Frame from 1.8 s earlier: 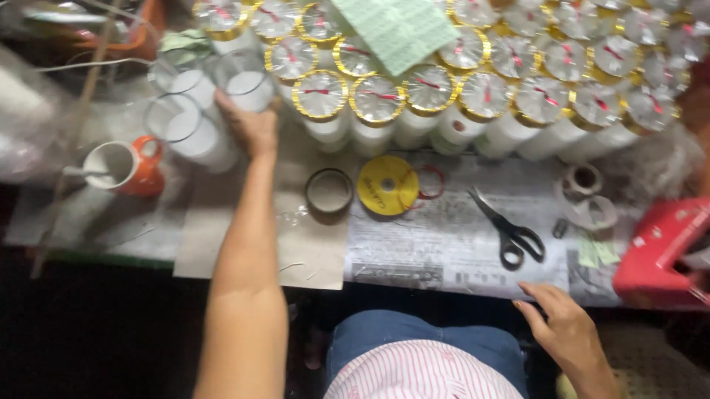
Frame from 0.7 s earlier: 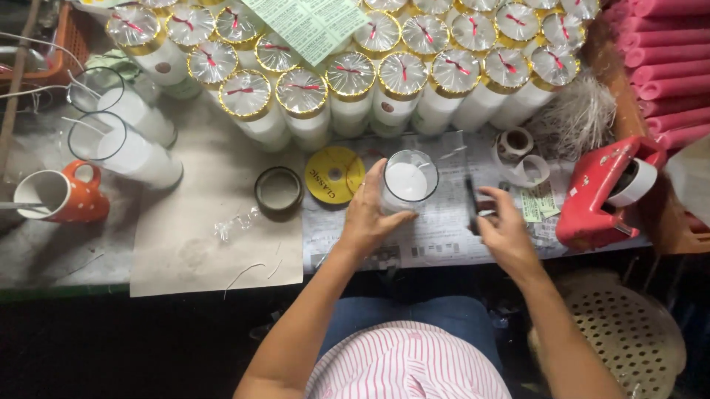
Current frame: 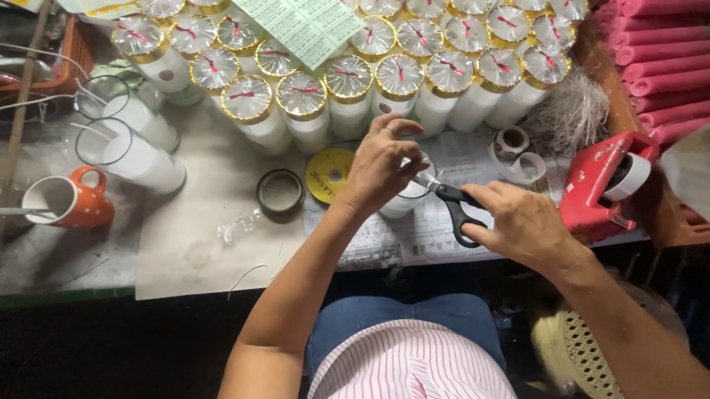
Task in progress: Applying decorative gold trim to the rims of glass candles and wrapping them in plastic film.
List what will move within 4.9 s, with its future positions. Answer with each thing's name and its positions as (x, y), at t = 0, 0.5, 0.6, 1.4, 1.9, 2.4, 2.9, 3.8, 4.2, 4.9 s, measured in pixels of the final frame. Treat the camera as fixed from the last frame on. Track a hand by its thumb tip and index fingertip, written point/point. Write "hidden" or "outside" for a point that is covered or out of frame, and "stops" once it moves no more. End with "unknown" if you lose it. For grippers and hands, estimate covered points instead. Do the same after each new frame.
white candle in clear glass: (404, 193) (404, 193) (404, 193) (404, 193) (404, 193) (404, 193) (402, 179) (404, 208) (415, 230) (418, 210)
black-handled scissors: (450, 196) (453, 200) (464, 197) (442, 215) stops
small metal razor blade: (500, 185) (500, 185) (500, 185) (500, 185) (500, 184) (479, 196) (485, 225) (494, 210) (486, 203) (469, 190)
left hand: (427, 163)/(418, 163) (424, 154)/(416, 156) (414, 149)/(402, 150) (293, 318)/(282, 309) (294, 319)/(283, 324) (352, 282)/(351, 269) (414, 213)/(383, 156) (394, 198)/(420, 192) (393, 211)/(435, 207) (416, 236)/(411, 182)
right hand: (461, 224)/(467, 189) (472, 228)/(467, 200) (483, 229)/(475, 194) (512, 207)/(509, 202) (496, 191)/(505, 194) (478, 203)/(483, 194) (489, 233)/(491, 223) (501, 211)/(504, 203) (439, 205)/(437, 207) (460, 192)/(463, 188)

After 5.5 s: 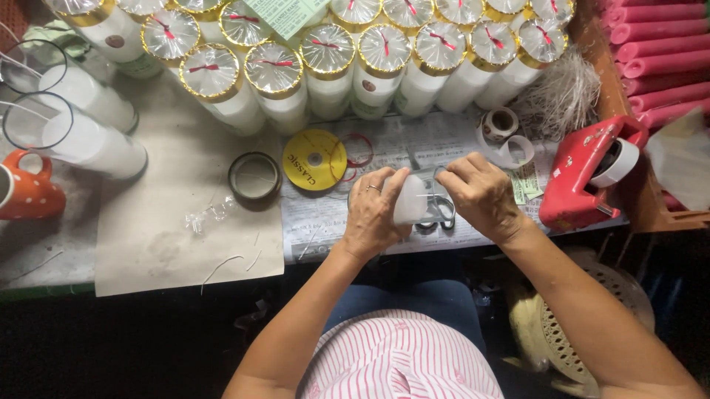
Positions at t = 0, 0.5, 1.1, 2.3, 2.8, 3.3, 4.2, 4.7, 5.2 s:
white candle in clear glass: (408, 199) (410, 198) (411, 199) (408, 197) (410, 200) (411, 200) (413, 202) (434, 194) (473, 183)
small metal razor blade: hidden hidden hidden hidden hidden hidden hidden (473, 211) (515, 274)
left hand: (404, 224)/(405, 169) (404, 224)/(408, 171) (405, 225)/(410, 172) (404, 225)/(408, 167) (406, 227)/(415, 172) (408, 226)/(415, 170) (406, 230)/(422, 178) (418, 208)/(466, 177) (487, 190)/(530, 190)
right hand: (447, 170)/(446, 182) (448, 179)/(453, 191) (452, 193)/(452, 199) (449, 181)/(448, 192) (449, 191)/(455, 197) (451, 191)/(452, 198) (453, 201)/(458, 205) (462, 215)/(460, 207) (521, 285)/(516, 283)

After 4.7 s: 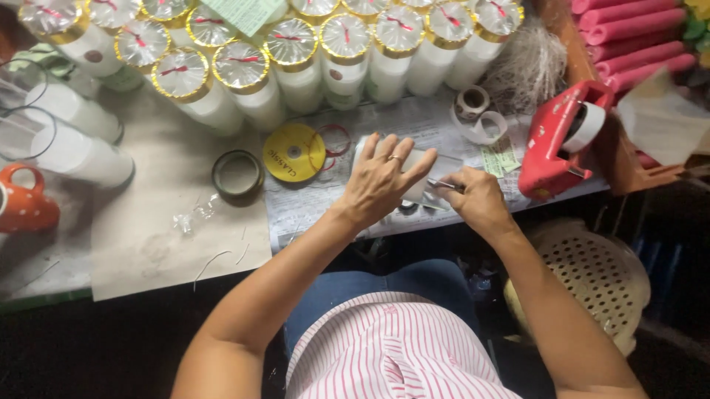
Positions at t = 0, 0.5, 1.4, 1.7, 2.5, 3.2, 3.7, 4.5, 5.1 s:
white candle in clear glass: (410, 173) (447, 156) (370, 151) stops
small metal razor blade: (448, 185) (497, 244) (442, 163) stops
small green printed label: (494, 162) (494, 162) (494, 162) (494, 162) (494, 162) (494, 162) (462, 181) (371, 223) (387, 222)
left hand: (396, 188)/(433, 150) (455, 162)/(493, 155) (362, 188)/(341, 138) (314, 205)/(305, 183) (308, 220)/(308, 215) (308, 219)/(309, 214) (337, 230)/(338, 225) (362, 236)/(361, 239) (373, 230)/(372, 231)
right hand: (438, 190)/(437, 184) (503, 253)/(499, 253) (448, 169)/(454, 154) (461, 191)/(460, 185) (452, 203)/(454, 210) (492, 182)/(498, 176) (472, 188)/(464, 183) (398, 228)/(393, 198) (405, 223)/(402, 215)

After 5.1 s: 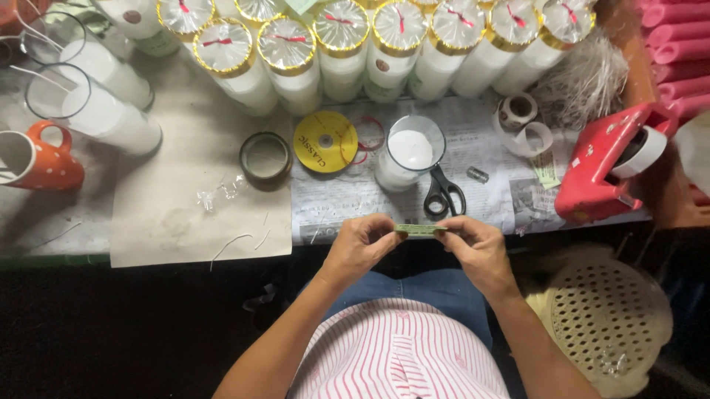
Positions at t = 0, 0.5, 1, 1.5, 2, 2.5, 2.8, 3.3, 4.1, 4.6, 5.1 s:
white candle in clear glass: (409, 153) (412, 149) (408, 169) (415, 179) (413, 179) (396, 176) (402, 176) (402, 172) (403, 182) stops
small green printed label: (419, 231) (472, 249) (428, 207) (416, 207) (418, 208) (401, 202) (406, 204) (407, 201) (409, 213) (407, 215) (402, 212)
left hand: (404, 237)/(403, 238) (419, 189)/(392, 137) (409, 176)/(414, 155) (413, 202)/(403, 164) (420, 213)/(401, 167) (398, 205)/(386, 170) (405, 207)/(391, 166) (405, 204)/(390, 164) (412, 218)/(392, 173) (413, 221)/(389, 170) (402, 214)/(402, 175)
right hand: (436, 234)/(434, 225) (494, 253)/(492, 246) (452, 199)/(453, 199) (437, 205)/(438, 206) (437, 207)/(438, 207) (642, 206)/(636, 200) (631, 196)/(629, 196) (622, 219)/(623, 223) (462, 219)/(459, 230) (423, 211)/(445, 216) (440, 211)/(448, 199)

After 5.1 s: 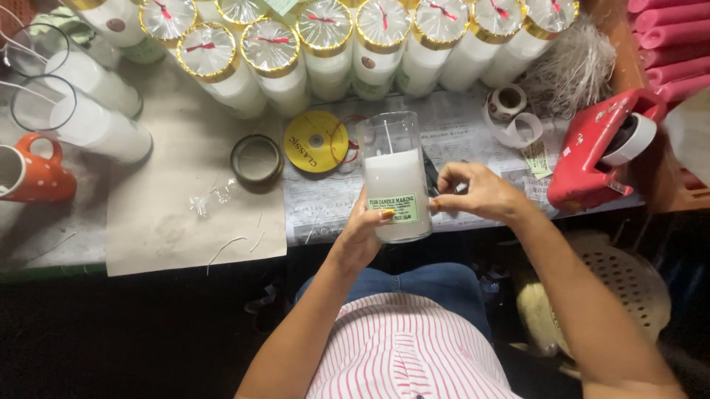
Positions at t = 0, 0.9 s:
white candle in clear glass: (395, 177) (379, 178)
small green printed label: (393, 208) (404, 198)
left hand: (393, 211)/(393, 171) (390, 209)/(372, 170)
right hand: (433, 206)/(440, 194) (488, 201)/(513, 166)

